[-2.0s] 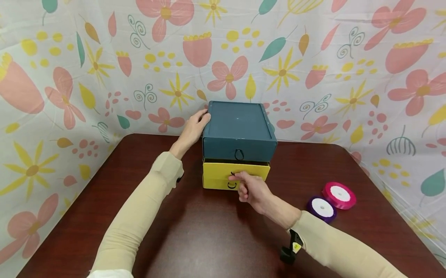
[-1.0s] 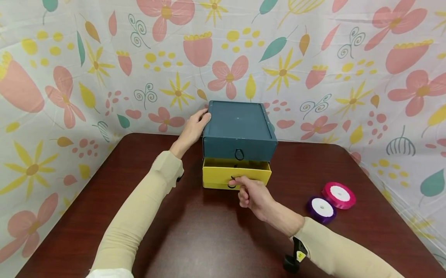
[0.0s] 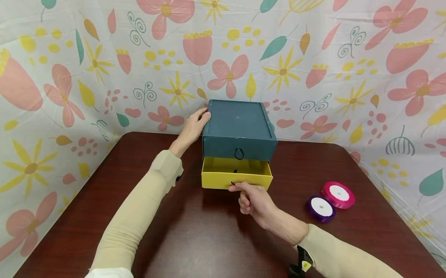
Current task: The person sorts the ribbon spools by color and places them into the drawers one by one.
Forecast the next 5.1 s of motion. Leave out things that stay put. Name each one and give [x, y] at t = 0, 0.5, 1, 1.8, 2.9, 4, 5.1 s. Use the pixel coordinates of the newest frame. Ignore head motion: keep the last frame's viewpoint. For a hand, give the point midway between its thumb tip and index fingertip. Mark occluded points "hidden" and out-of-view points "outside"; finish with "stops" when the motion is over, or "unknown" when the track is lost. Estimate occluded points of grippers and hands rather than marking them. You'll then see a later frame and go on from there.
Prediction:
yellow drawer with black loop pull: [236, 175] [236, 176] [236, 178] [237, 181] [237, 184] stops
right hand: [240, 187] [240, 191] [240, 195] [239, 202] [240, 209] [239, 219] [240, 223]

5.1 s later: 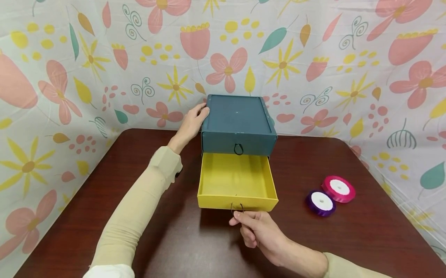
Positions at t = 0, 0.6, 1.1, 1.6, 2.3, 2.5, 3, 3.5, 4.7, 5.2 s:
purple ribbon spool: [321, 202] [321, 202] [321, 202] [321, 202] [321, 202] [321, 202] [320, 201] [318, 200] [307, 194] [299, 184]
right hand: [239, 219] [238, 225] [239, 236] [269, 245] [318, 196] [324, 198] [327, 200] [323, 203] [307, 193] [298, 183]

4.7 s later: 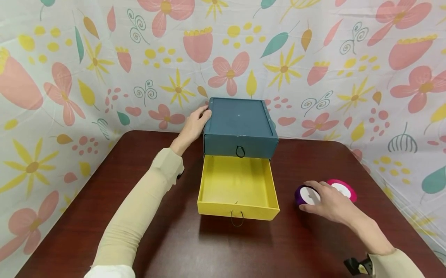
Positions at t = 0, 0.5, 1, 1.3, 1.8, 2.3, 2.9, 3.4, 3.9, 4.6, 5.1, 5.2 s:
purple ribbon spool: [309, 197] [301, 186] [294, 175] [287, 173] [267, 173] [252, 173] [241, 176] stops
right hand: [309, 196] [300, 185] [292, 175] [285, 173] [266, 173] [253, 174] [243, 179] [239, 180] [246, 178] [248, 219] [252, 245] [249, 244]

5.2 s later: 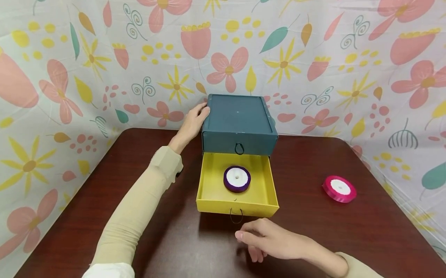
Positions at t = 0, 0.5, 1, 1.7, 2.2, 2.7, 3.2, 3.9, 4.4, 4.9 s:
yellow drawer with black loop pull: [237, 186] [237, 186] [237, 186] [237, 186] [238, 185] [239, 183] [238, 180] [238, 178] [237, 176] [237, 174]
right hand: [248, 242] [241, 232] [242, 230] [241, 226] [243, 220] [244, 213] [242, 207] [241, 199] [240, 194] [240, 190]

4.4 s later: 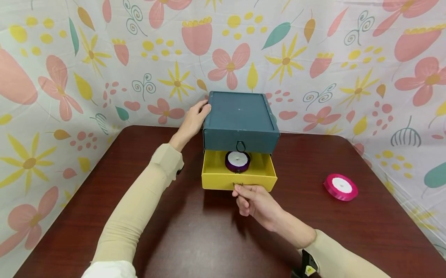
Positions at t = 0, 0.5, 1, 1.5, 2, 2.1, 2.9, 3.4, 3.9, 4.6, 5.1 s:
yellow drawer with black loop pull: [238, 174] [238, 172] [238, 169] [238, 168] [238, 166] [238, 165] [237, 163] stops
right hand: [242, 192] [241, 188] [241, 183] [241, 179] [240, 175] [240, 175] [240, 170] [240, 166] [239, 165] [242, 178] [237, 182]

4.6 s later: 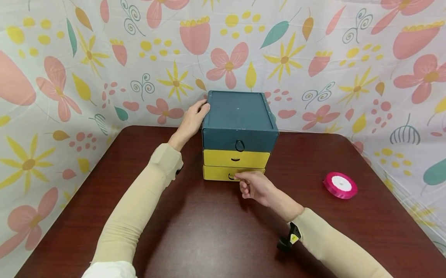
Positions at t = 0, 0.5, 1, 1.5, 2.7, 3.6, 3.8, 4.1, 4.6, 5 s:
yellow drawer with black loop pull: [233, 174] [233, 174] [233, 174] [234, 175] [234, 179] [234, 183] [234, 184] [234, 185] [235, 187] [235, 188]
right hand: [241, 178] [237, 182] [237, 184] [237, 187] [237, 197] [237, 206] [237, 207] [238, 210] [238, 215] [238, 218]

